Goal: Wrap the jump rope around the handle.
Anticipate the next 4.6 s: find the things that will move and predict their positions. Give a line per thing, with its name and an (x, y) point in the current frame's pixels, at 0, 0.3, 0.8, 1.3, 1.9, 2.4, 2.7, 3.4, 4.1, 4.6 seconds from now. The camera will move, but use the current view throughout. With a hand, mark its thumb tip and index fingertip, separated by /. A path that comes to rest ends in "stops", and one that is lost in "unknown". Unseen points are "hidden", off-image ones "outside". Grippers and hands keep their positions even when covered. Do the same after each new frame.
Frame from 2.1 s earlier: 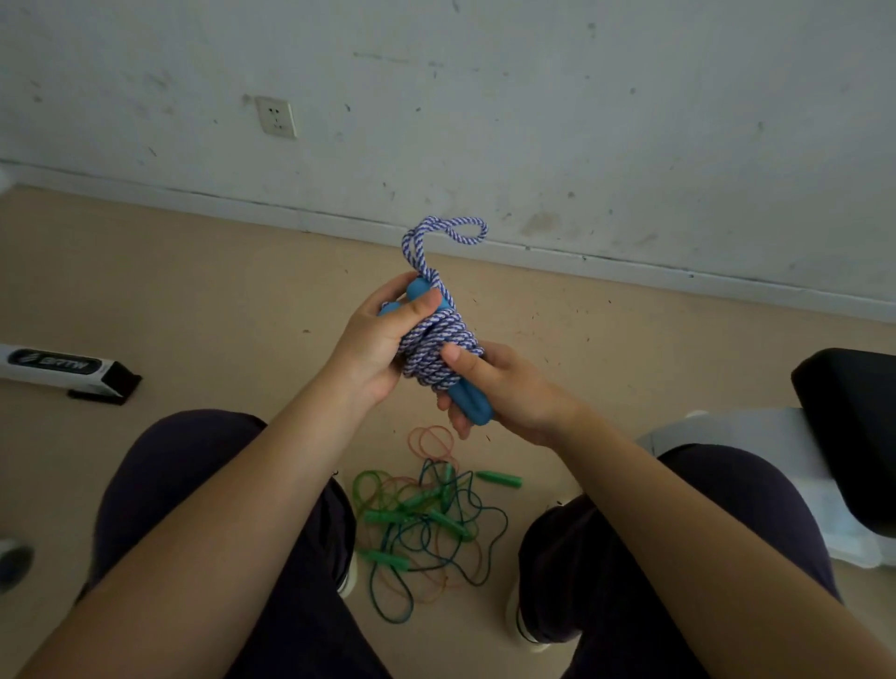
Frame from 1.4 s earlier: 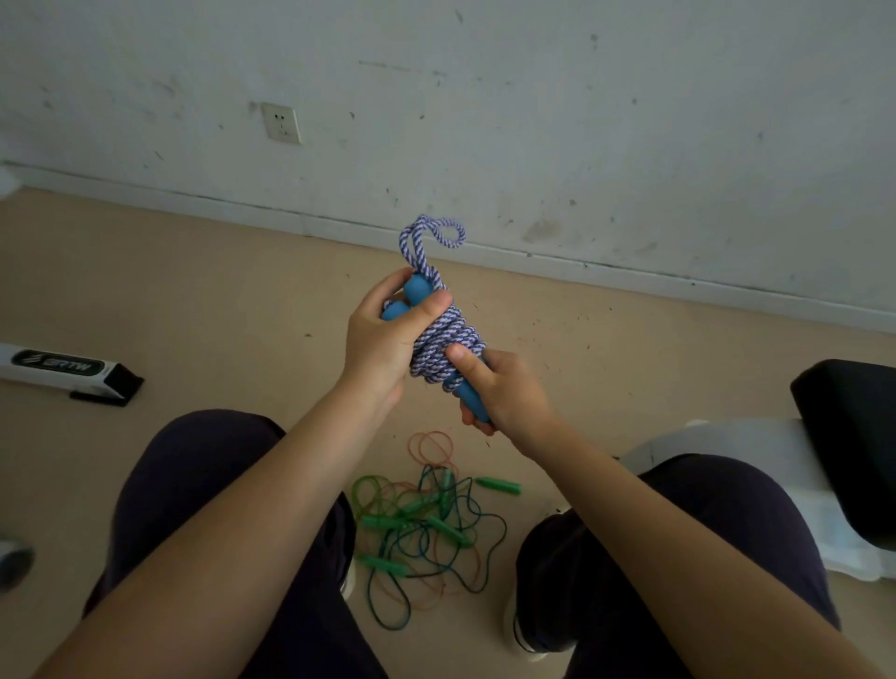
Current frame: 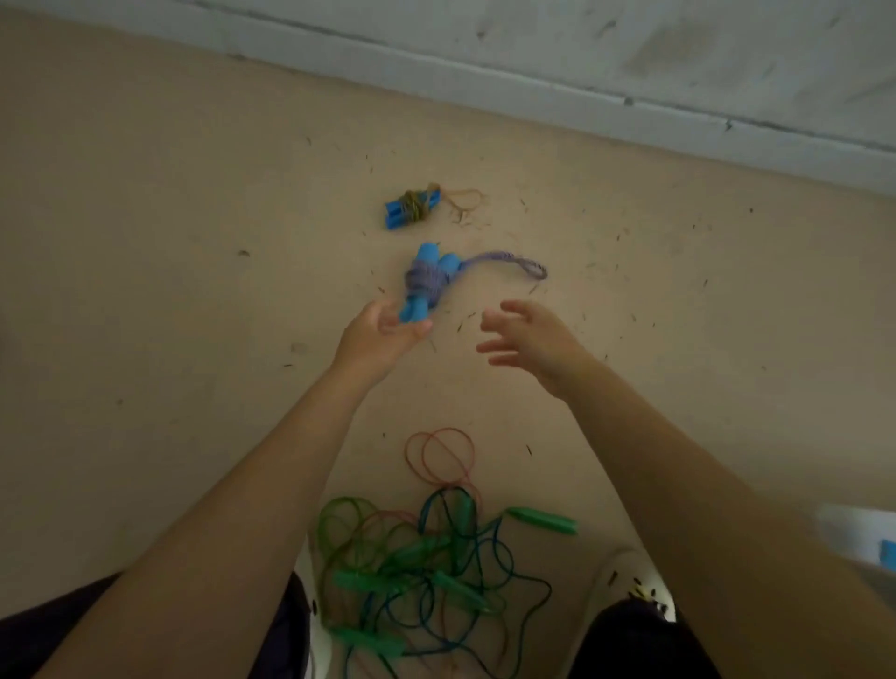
red jump rope with green handles: (437, 525) (436, 504) (457, 497) outside hidden hidden hidden hidden hidden hidden
left hand: (427, 319)/(400, 304) (418, 448)/(410, 450) (447, 426)/(451, 433) unknown
right hand: (483, 314)/(501, 309) (455, 457)/(470, 467) (452, 435)/(457, 462) unknown

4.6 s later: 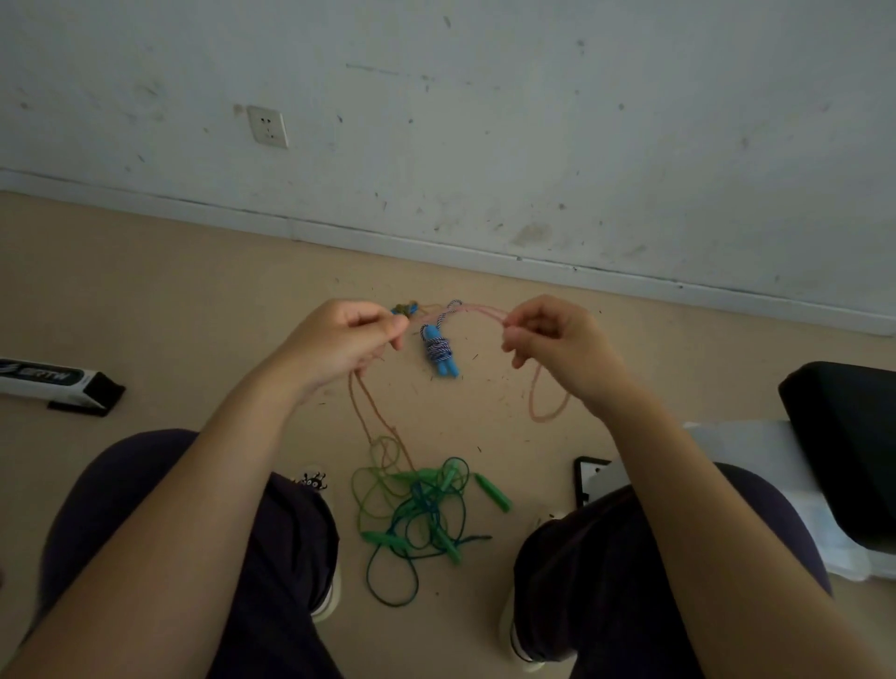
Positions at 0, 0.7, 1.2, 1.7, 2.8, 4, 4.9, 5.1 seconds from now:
red jump rope with green handles: (441, 350) (451, 361) (450, 352) (459, 351) (445, 383) (419, 370) (426, 344) (411, 334)
left hand: (402, 321)/(401, 348) (431, 348)/(435, 370) (412, 315)/(416, 339) (403, 333)/(403, 355) (451, 351)/(455, 369) (433, 362)/(433, 385) (448, 360)/(444, 372) (426, 351)/(426, 363)
right hand: (502, 336)/(504, 327) (472, 354)/(477, 342) (501, 318)/(509, 310) (536, 301)/(538, 305) (458, 358)/(465, 325) (498, 316)/(496, 334) (450, 368)/(450, 359) (503, 319)/(500, 319)

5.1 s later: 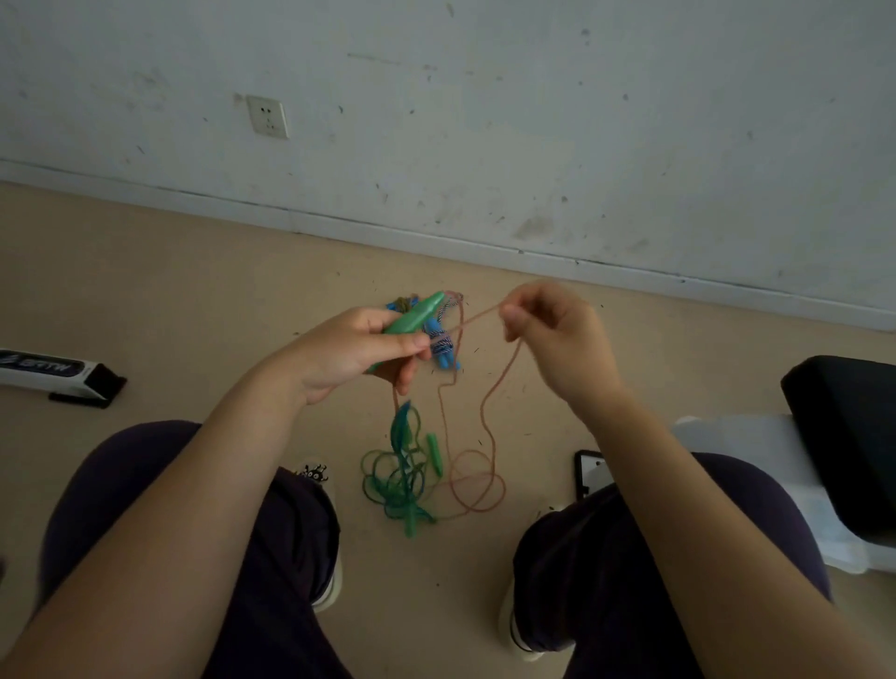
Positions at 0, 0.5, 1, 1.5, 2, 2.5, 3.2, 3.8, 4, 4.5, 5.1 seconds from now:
red jump rope with green handles: (413, 325) (425, 337) (422, 354) (445, 355) (449, 363) (386, 283) (462, 395) (461, 349) (459, 356) (462, 353) (454, 317)
left hand: (429, 343)/(429, 355) (445, 350)/(440, 364) (453, 356)/(445, 363) (459, 383)/(461, 376) (462, 395)/(449, 390) (408, 296)/(409, 310) (477, 380)/(474, 403) (450, 337)/(474, 340) (455, 345)/(476, 343) (464, 360)/(473, 358) (453, 332)/(462, 314)
right hand: (506, 311)/(504, 310) (451, 358)/(456, 355) (470, 339)/(472, 339) (469, 327)/(472, 328) (475, 331)/(482, 341) (501, 319)/(506, 320) (453, 358)/(472, 347) (465, 346)/(468, 329) (468, 324)/(472, 331) (471, 316)/(468, 342) (459, 319)/(467, 368)

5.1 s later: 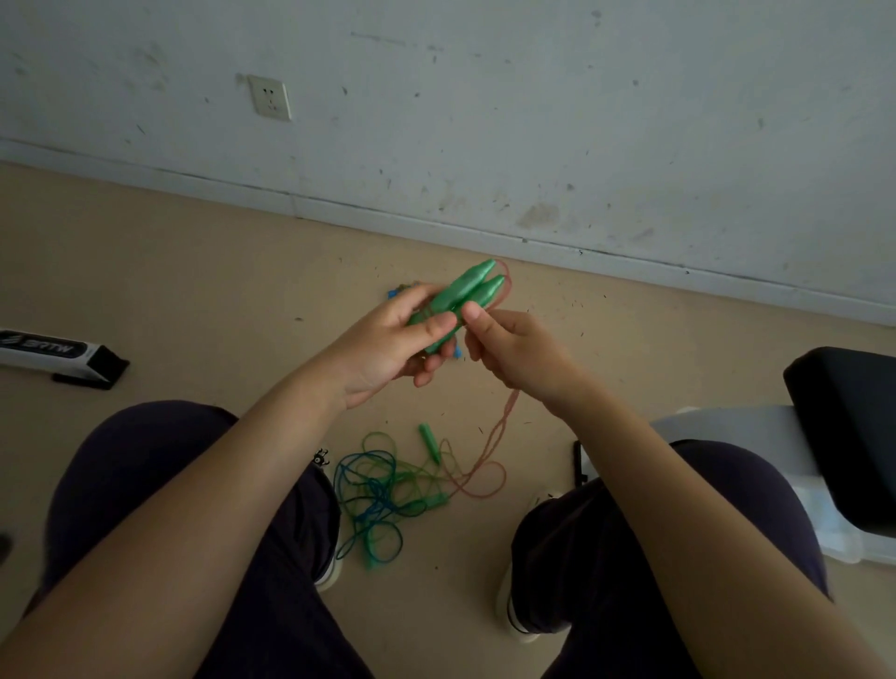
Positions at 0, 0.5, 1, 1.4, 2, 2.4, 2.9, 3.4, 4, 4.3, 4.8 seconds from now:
red jump rope with green handles: (458, 301) (430, 297) (470, 359) (466, 358) (462, 345) (465, 313) (460, 308) (458, 300) (459, 296) (454, 299) (446, 289)
left hand: (457, 316)/(466, 299) (426, 308)/(423, 290) (469, 371)/(474, 368) (470, 355)/(478, 342) (470, 347)/(468, 329) (452, 320)/(474, 293) (458, 323)/(461, 315) (457, 320)/(465, 323) (458, 291)/(466, 299) (430, 294)/(442, 312) (443, 304)/(447, 301)
right hand: (463, 303)/(470, 353) (465, 331)/(465, 339) (465, 331)/(461, 336) (462, 325)/(466, 332) (463, 317)/(474, 328) (476, 300)/(460, 307) (467, 318)/(458, 318) (469, 302)/(462, 329) (458, 308)/(463, 325) (454, 309)/(459, 331) (461, 320)/(454, 325)

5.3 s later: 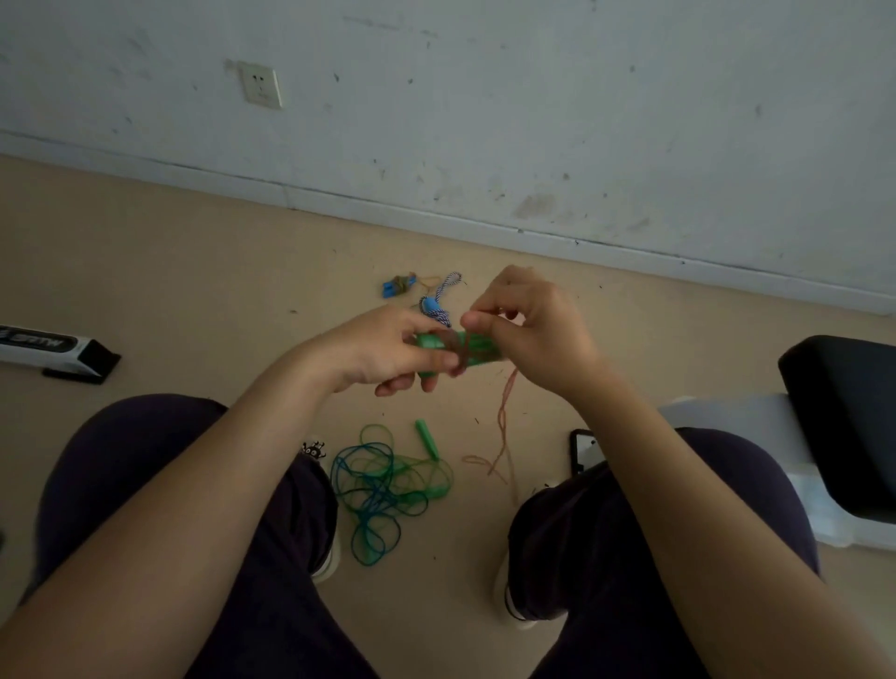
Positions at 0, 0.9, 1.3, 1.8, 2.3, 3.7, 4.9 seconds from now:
red jump rope with green handles: (458, 349) (464, 314) (470, 338) (448, 275) (404, 250) (412, 273) (427, 260)
left hand: (455, 359)/(458, 366) (454, 330)/(463, 323) (472, 351)/(458, 384) (450, 305)/(453, 322) (409, 266)/(414, 293) (417, 287)/(414, 315) (426, 273)/(426, 308)
right hand: (469, 315)/(470, 321) (468, 299)/(466, 311) (465, 313)/(470, 332) (460, 296)/(468, 309) (457, 313)/(462, 334) (463, 317)/(467, 331) (460, 310)/(449, 288)

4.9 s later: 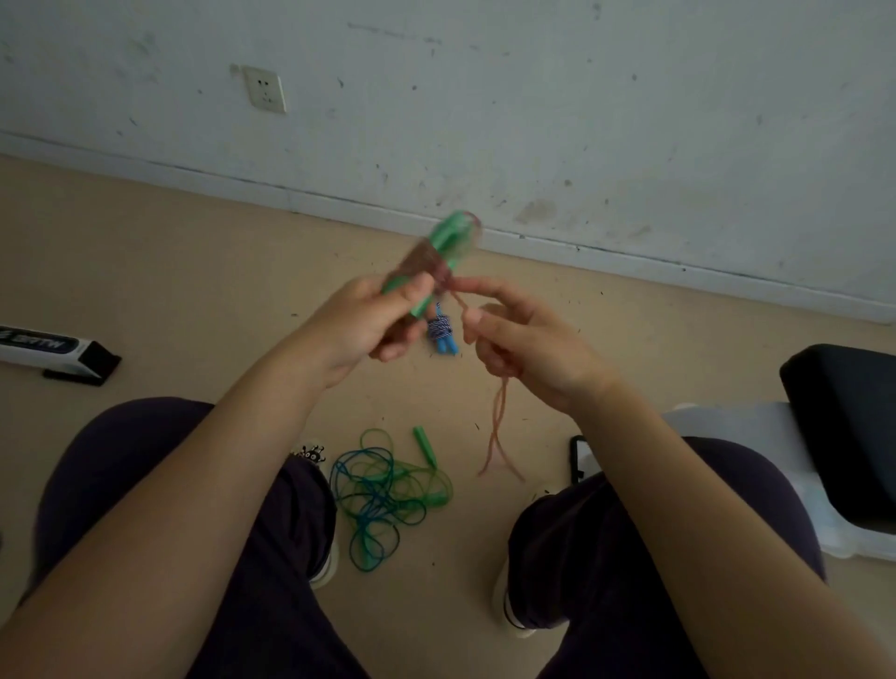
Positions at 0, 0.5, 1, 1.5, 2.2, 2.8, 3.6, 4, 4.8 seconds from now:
red jump rope with green handles: (430, 266) (434, 331) (466, 379) (422, 276) (457, 371) (459, 394) (442, 311) (422, 295) (442, 350)
left hand: (428, 279)/(429, 314) (436, 341)/(420, 368) (461, 391)/(439, 408) (423, 286)/(414, 320) (449, 391)/(432, 404) (471, 408)/(474, 395) (450, 309)/(452, 284) (420, 277)/(444, 286) (449, 365)/(453, 340)
right hand: (462, 317)/(452, 294) (464, 317)/(461, 333) (457, 336)/(477, 336) (465, 315)/(459, 331) (458, 343)/(485, 341) (456, 375)/(489, 349) (492, 284)/(456, 317) (454, 332)/(441, 355) (465, 338)/(464, 339)

